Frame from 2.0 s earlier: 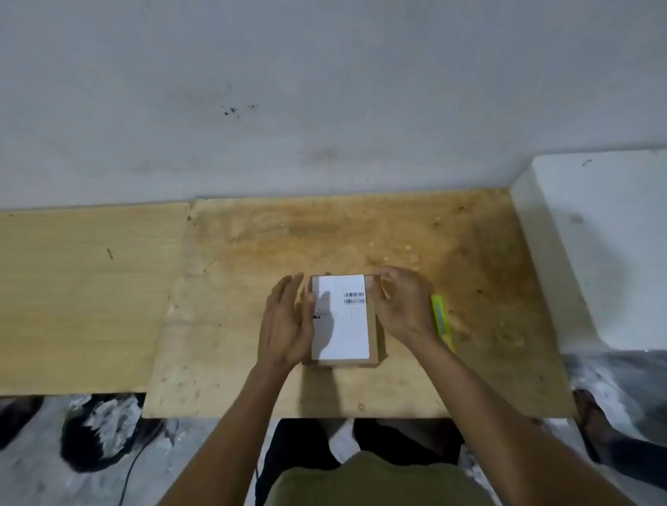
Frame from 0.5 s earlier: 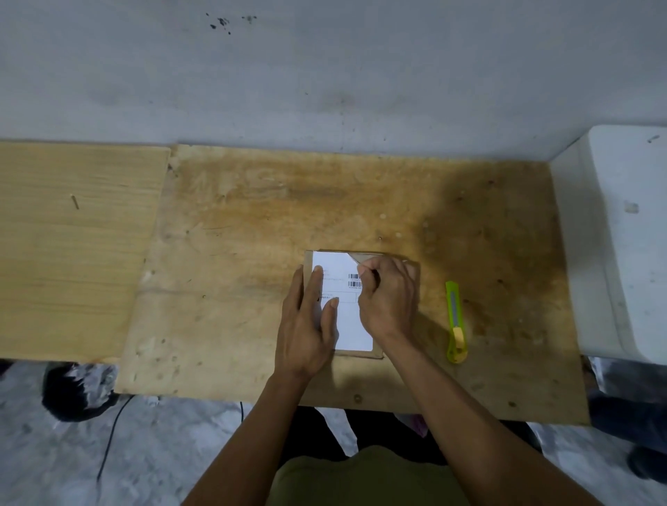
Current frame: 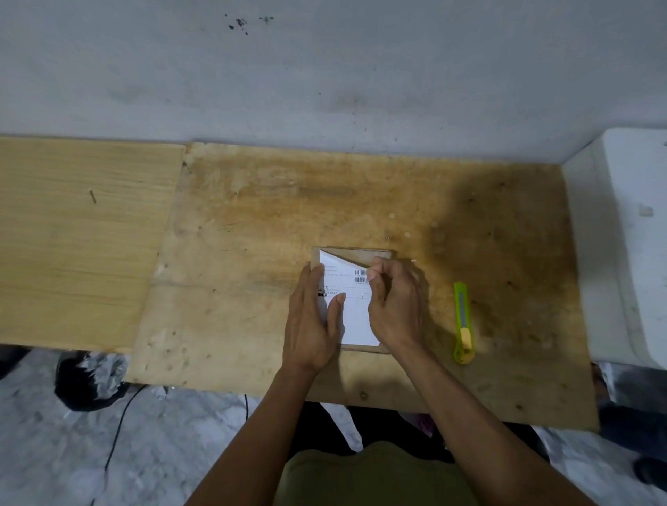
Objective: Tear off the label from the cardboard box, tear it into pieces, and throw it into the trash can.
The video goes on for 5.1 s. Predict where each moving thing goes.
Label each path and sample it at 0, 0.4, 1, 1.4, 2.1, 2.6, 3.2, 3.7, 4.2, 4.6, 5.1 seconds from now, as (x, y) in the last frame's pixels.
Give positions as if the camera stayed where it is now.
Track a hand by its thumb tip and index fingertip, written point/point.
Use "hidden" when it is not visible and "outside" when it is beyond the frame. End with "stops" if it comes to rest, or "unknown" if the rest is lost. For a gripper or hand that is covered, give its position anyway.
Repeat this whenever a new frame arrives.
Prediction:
white shipping label: (350, 299) (350, 303) (353, 308) (358, 308) (359, 304) (357, 304) (365, 314) (376, 321) (422, 259) (392, 288) (397, 300)
left hand: (338, 295)/(318, 265) (337, 295)/(314, 263) (313, 299)/(309, 271) (313, 293)/(313, 266) (315, 292)/(312, 267) (317, 292)/(314, 267) (324, 294)/(316, 267) (328, 297)/(318, 266) (328, 296)/(316, 265) (322, 289)/(311, 265) (382, 299)/(386, 263)
right hand: (377, 277)/(370, 276) (383, 270)/(379, 271) (390, 265)/(388, 272) (396, 263)/(392, 269) (372, 273)/(381, 264) (372, 284)/(376, 261) (399, 294)/(399, 300) (401, 309)/(394, 297) (456, 243)/(457, 263) (424, 268)/(440, 299) (408, 274)/(413, 297)

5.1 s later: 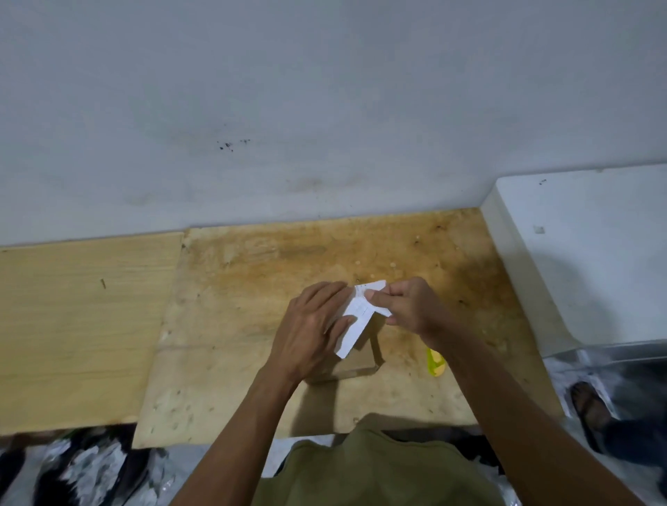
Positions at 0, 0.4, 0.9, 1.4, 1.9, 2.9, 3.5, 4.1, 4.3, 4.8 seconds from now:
white shipping label: (360, 312) (349, 329) (348, 378) (363, 360) (577, 451) outside outside outside outside outside
left hand: (350, 315)/(348, 288) (337, 320)/(341, 302) (346, 356)/(346, 356) (353, 328)/(357, 340) (535, 404)/(572, 412) outside outside outside outside outside
right hand: (366, 293)/(374, 311) (365, 305)/(372, 311) (367, 355)/(372, 357) (566, 385)/(553, 390) (615, 431)/(616, 432) outside outside outside outside outside

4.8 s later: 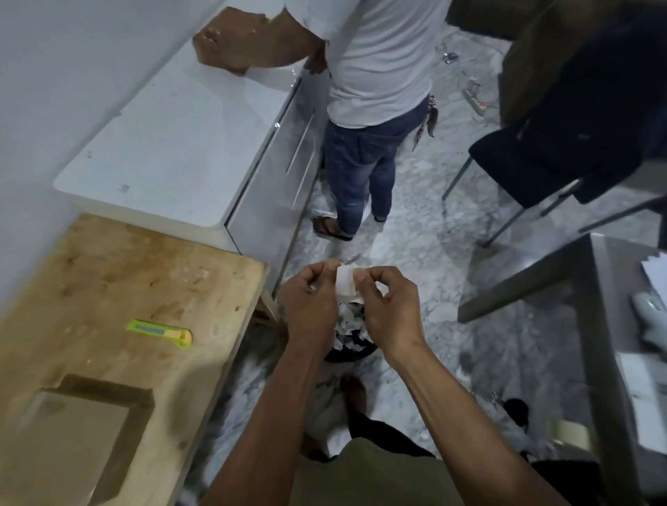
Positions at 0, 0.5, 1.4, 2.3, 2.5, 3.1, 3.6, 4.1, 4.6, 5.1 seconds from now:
white shipping label: (347, 283) (369, 287) (375, 265) (341, 295) (345, 296) (339, 290) hidden hidden hidden hidden
left hand: (330, 265)/(338, 267) (356, 266)/(367, 275) (361, 253)/(364, 258) (334, 285)/(332, 287) (340, 290)/(337, 291) (334, 284)/(334, 285) (328, 279)/(332, 288) (331, 266)/(334, 264) (350, 255)/(345, 269) (342, 255)/(348, 277)
right hand: (359, 268)/(358, 280) (385, 277)/(382, 289) (404, 251)/(395, 263) (379, 276)/(378, 277) (372, 285)/(373, 286) (370, 282)/(368, 281) (373, 283)/(371, 282) (381, 269)/(377, 268) (388, 263)/(383, 262) (390, 265)/(385, 264)

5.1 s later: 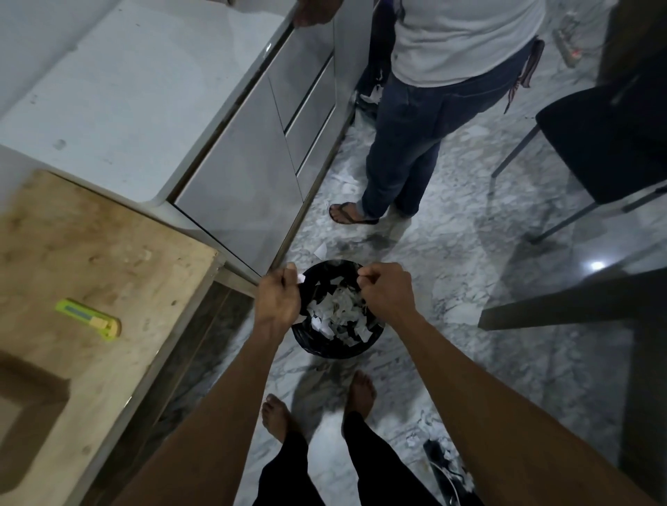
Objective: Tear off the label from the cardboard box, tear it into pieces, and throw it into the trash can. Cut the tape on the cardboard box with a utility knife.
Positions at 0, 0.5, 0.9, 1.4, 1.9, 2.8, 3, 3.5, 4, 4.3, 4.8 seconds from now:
small brown cardboard box: (8, 423) (8, 423) (8, 423) (8, 423) (8, 423) (8, 423) (8, 423) (8, 423) (8, 423) outside outside
yellow-green utility knife: (89, 318) (89, 318) (89, 318) (89, 318) (89, 318) (89, 318) (89, 318) (89, 318) (78, 313) (90, 311) (21, 329)
left hand: (294, 259)/(298, 290) (305, 270)/(306, 276) (313, 283)/(306, 277) (299, 277)/(297, 251) (295, 285)/(288, 251) (112, 378)/(116, 367) (15, 493)/(23, 478) outside outside outside outside
right hand: (365, 276)/(361, 272) (361, 275)/(357, 270) (362, 274)/(357, 269) (361, 272)/(358, 267) (359, 270)/(356, 264) (212, 310)/(232, 314) (123, 382)/(135, 370) (11, 455)/(25, 437) (55, 328)/(63, 304) (71, 324)/(78, 305) outside

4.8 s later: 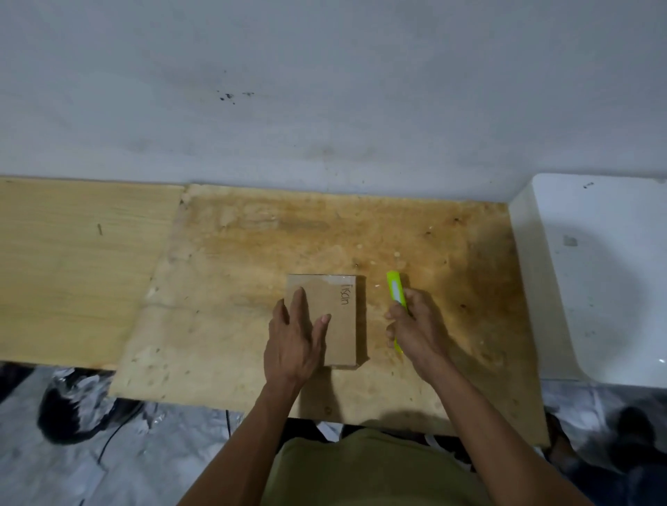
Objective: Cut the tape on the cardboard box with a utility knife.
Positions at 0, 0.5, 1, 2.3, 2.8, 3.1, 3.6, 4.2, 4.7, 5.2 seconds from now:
yellow-green utility knife: (398, 305) (365, 279) (325, 273) (323, 274) (337, 275) (350, 275) (371, 276) (400, 279) (385, 339) (391, 323)
left hand: (325, 314)/(300, 290) (320, 314)/(299, 292) (320, 315)/(299, 293) (319, 315)/(296, 292) (319, 315)/(296, 291) (319, 315)/(296, 292) (319, 315)/(295, 292) (320, 316)/(295, 292) (329, 287)/(301, 251) (296, 294)/(290, 279)
right hand: (392, 305)/(394, 292) (366, 283)/(359, 274) (328, 271)/(316, 262) (326, 273)/(313, 265) (339, 274)/(331, 270) (352, 273)/(341, 269) (376, 273)/(361, 269) (404, 284)/(394, 273) (352, 347)/(371, 356) (349, 328)/(363, 337)

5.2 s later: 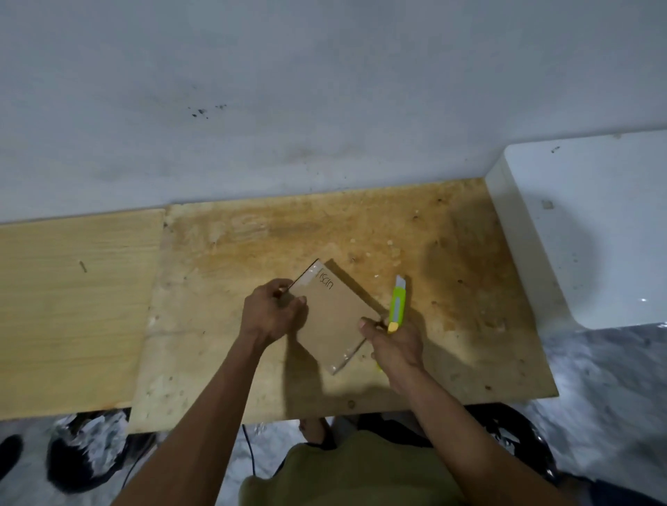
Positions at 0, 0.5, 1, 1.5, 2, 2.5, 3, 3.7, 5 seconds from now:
small brown cardboard box: (329, 316) (346, 313) stops
yellow-green utility knife: (397, 310) (397, 279) (413, 297) (396, 296) (393, 298) (392, 313) (396, 334) (403, 361) (426, 298)
left hand: (302, 298)/(292, 285) (317, 324)/(297, 313) (352, 315)/(325, 273) stops
right hand: (360, 321)/(374, 328) (370, 298)/(381, 293) (413, 306)/(413, 298) (400, 305)/(399, 280) (394, 313)/(396, 285) (396, 332)/(394, 302) (407, 356)/(400, 324) (415, 394)/(413, 345) (425, 300)/(429, 301)

